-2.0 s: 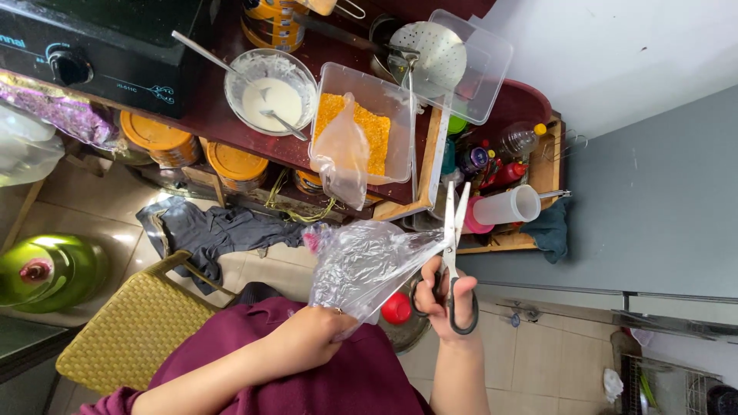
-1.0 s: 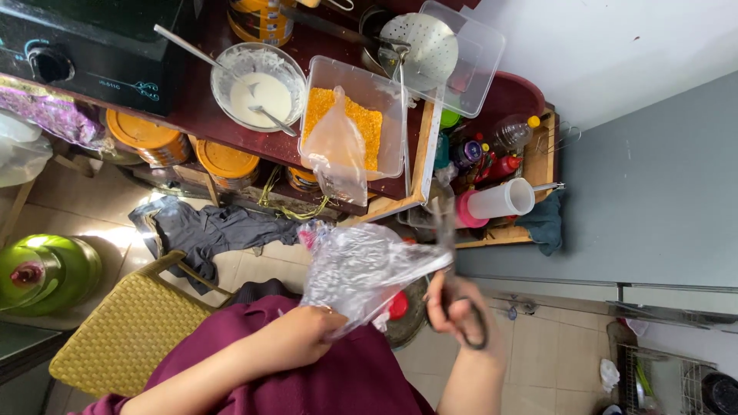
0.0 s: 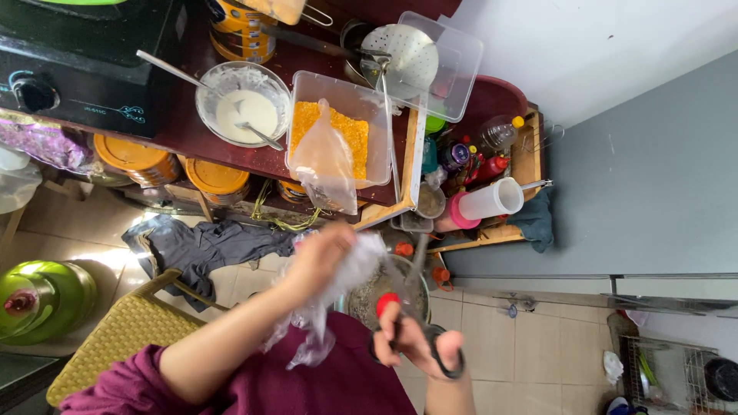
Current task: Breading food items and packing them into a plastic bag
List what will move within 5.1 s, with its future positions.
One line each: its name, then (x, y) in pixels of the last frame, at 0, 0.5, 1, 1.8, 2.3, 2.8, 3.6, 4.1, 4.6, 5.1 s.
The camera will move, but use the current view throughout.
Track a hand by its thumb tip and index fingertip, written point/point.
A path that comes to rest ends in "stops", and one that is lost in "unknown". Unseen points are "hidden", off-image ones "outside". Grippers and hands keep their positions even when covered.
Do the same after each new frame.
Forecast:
black-handled scissors: (412, 314) (415, 336) (408, 328) (420, 329) (425, 339) (451, 339) (484, 302) (493, 391) (426, 373) (451, 383)
clear plastic bag: (329, 288) (323, 295) (318, 297) (336, 316) (344, 330) (376, 350) (381, 334) (402, 305) (396, 304) (393, 301)
left hand: (343, 235)/(346, 244) (345, 237)/(343, 261) (348, 252)/(345, 275) (351, 269)/(339, 293) (368, 298)/(350, 319) (405, 320)/(384, 339) (404, 306)/(398, 307) (402, 295)/(398, 291) (396, 342)/(408, 344) (383, 350)/(416, 383)
right hand: (459, 341)/(396, 341) (464, 370)/(397, 370) (452, 361)/(390, 360) (473, 356)/(408, 364) (471, 373)/(408, 372) (499, 367)/(443, 367) (432, 305)/(463, 305) (520, 412)/(469, 399) (439, 370)/(409, 391) (455, 389)/(431, 396)

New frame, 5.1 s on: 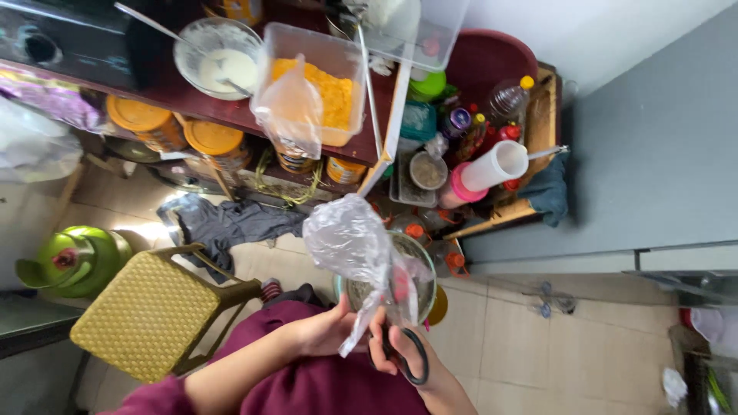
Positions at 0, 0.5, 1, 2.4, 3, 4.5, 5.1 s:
black-handled scissors: (395, 329) (400, 321) (401, 317) (426, 280) (406, 317) hidden hidden
clear plastic bag: (357, 254) (362, 231) (347, 243) (339, 252) (298, 236) outside outside
left hand: (341, 300)/(378, 339) (371, 274)/(417, 298) (380, 294)/(374, 313) (342, 333)/(341, 336) (294, 313)/(290, 318) (147, 82)/(126, 30) (307, 83)/(285, 69)
right hand: (393, 331)/(378, 343) (412, 341)/(381, 344) (436, 330)/(382, 345) (452, 282)/(416, 303) (387, 344)/(394, 335) (409, 157)/(412, 164) (337, 66)/(346, 32)

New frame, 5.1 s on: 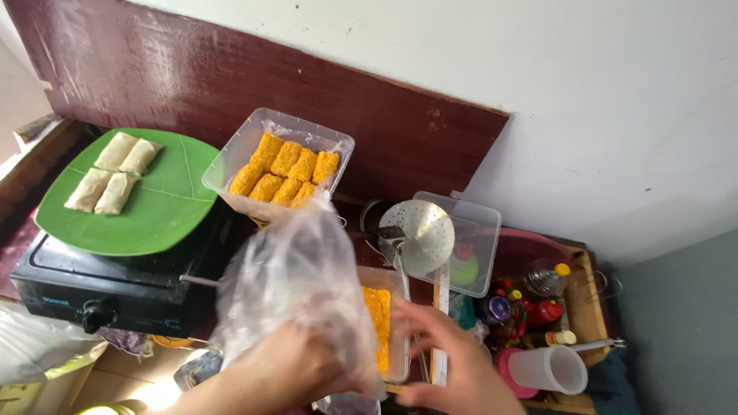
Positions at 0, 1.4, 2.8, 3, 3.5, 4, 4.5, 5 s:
clear plastic bag: (294, 294) (274, 168) (293, 173) (278, 174) (305, 166) (306, 159) (317, 161) (329, 160)
left hand: (368, 384)/(343, 356) (241, 154)/(243, 124) (271, 207)/(271, 199) (275, 164)/(286, 164) (312, 129)/(317, 126) (299, 149)/(311, 148) (323, 175)/(325, 167) (306, 185)/(327, 171)
right hand: (403, 384)/(401, 308) (418, 199)/(428, 190) (370, 133)/(360, 116) (318, 164)/(317, 165) (295, 216)/(309, 192) (319, 199)/(326, 186) (381, 172)/(403, 166) (432, 158)/(433, 176)

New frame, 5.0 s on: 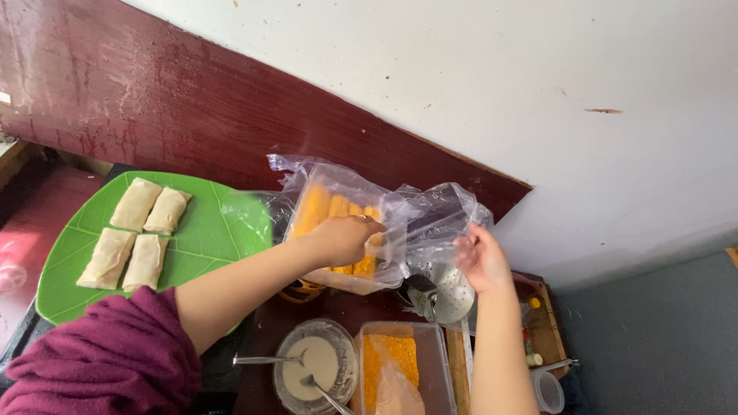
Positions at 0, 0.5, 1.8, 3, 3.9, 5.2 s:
clear plastic bag: (375, 219) (352, 203) (364, 253) (359, 256) (354, 219) (355, 231)
left hand: (362, 249)/(377, 232) (390, 216)/(403, 222) (375, 186)/(357, 187) (342, 199)/(354, 160) (311, 242)/(322, 236) (332, 268)/(341, 215)
right hand: (473, 223)/(474, 240) (454, 156)/(429, 166) (487, 149)/(480, 199) (405, 216)/(411, 200) (392, 264)/(386, 257) (366, 282)/(374, 228)

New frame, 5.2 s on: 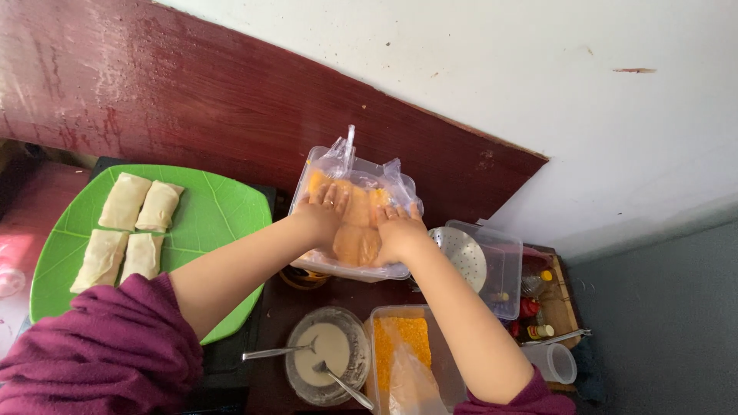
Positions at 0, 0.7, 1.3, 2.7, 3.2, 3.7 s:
left hand: (338, 253)/(345, 197) (340, 224)/(346, 191) (333, 246)/(347, 198) (299, 249)/(332, 198) (192, 404)/(203, 406) outside
right hand: (375, 265)/(379, 209) (381, 242)/(381, 217) (379, 211)/(370, 193) (415, 270)/(409, 218) outside outside

